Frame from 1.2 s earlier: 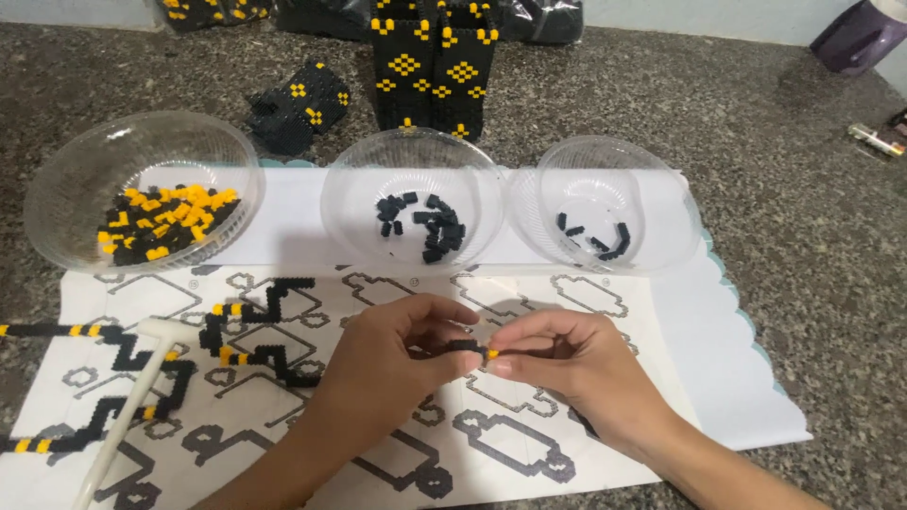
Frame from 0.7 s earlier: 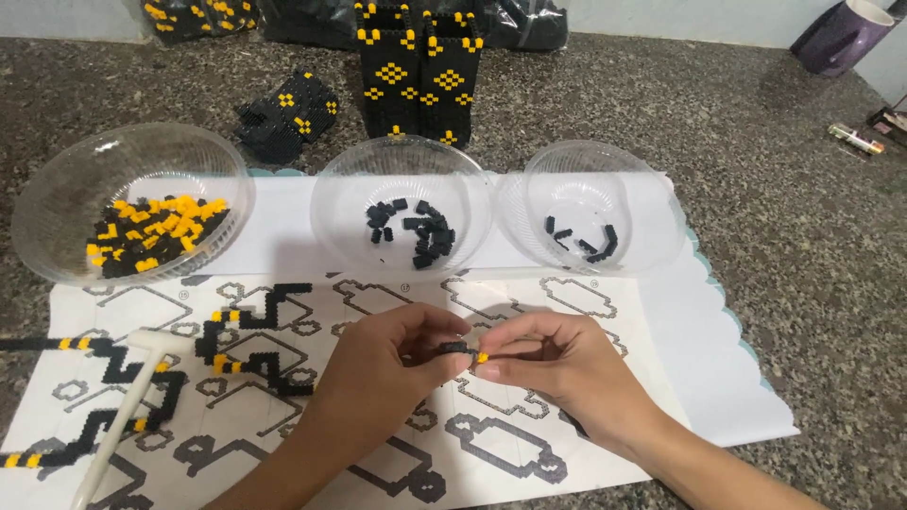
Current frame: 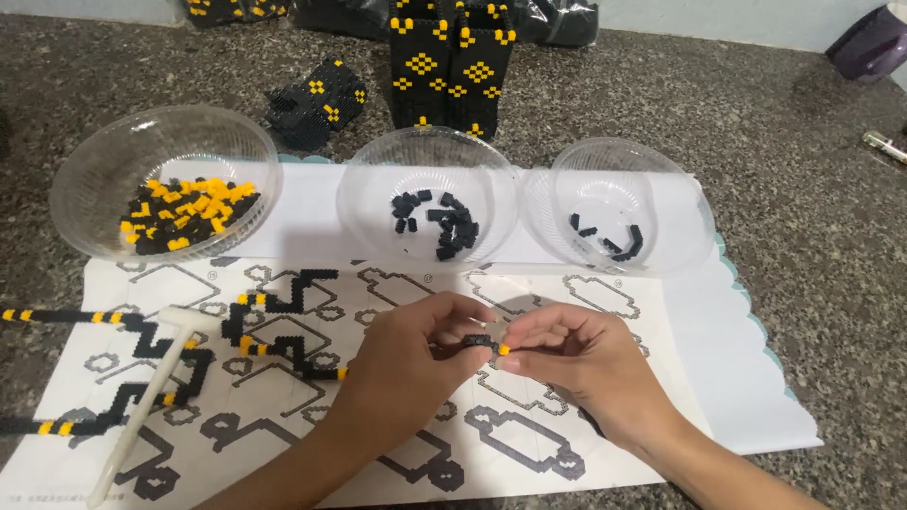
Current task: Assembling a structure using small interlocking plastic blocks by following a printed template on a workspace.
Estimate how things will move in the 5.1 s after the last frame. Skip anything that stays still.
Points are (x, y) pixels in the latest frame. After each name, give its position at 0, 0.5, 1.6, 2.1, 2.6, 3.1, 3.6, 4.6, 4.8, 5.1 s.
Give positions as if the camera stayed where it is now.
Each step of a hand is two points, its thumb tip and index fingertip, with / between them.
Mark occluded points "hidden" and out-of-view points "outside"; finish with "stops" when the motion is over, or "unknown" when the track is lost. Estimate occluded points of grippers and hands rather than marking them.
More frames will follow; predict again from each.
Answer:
small white plastic hammer: (154, 382) (154, 382) (154, 382) (154, 382) (154, 382) (154, 382) (153, 379) (465, 394) (460, 388) (452, 384)
black and yellow stepped block strip: (323, 374) (321, 373) (323, 373) (325, 372) (326, 375) (308, 382) (326, 383) (344, 418) (349, 422) (347, 427)
left hand: (481, 357)/(491, 326) (480, 356)/(493, 325) (478, 354)/(492, 328) (481, 358)/(492, 329) (481, 360)/(493, 330) (477, 370)/(483, 339) (136, 419)/(102, 379) (443, 437)/(443, 395) (428, 431)/(441, 381) (402, 442)/(430, 380)
right hand: (504, 361)/(508, 341) (505, 367)/(504, 340) (506, 367)/(504, 341) (505, 368)/(507, 342) (505, 367)/(506, 343) (502, 378)/(503, 359) (496, 379)/(492, 372) (508, 376)/(500, 336) stops

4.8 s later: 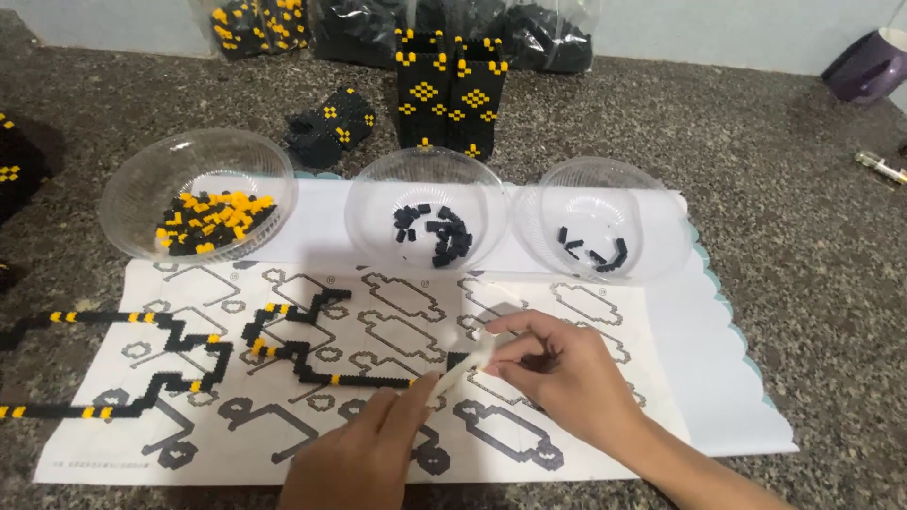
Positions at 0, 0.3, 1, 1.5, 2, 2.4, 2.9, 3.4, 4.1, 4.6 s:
small white plastic hammer: (448, 380) (442, 378) (405, 327) (436, 285) (448, 305) (453, 323) (457, 322) stops
black and yellow stepped block strip: (336, 378) (334, 382) (383, 389) (328, 382) stops
left hand: (417, 416)/(430, 371) (394, 427)/(420, 371) (373, 378)/(394, 327) (391, 292)/(418, 277) (396, 296)/(430, 298) (404, 305)/(440, 302) (407, 308)/(439, 302) (411, 311)/(446, 304) (416, 318)/(446, 298) (419, 331)/(450, 298)
right hand: (491, 370)/(485, 336) (493, 368)/(485, 335) (497, 371)/(484, 335) (480, 371)/(477, 336) (490, 344)/(498, 311) (483, 359)/(494, 290) (490, 357)/(502, 278) (493, 350)/(505, 277) (505, 334)/(512, 283) (507, 333)/(505, 282)

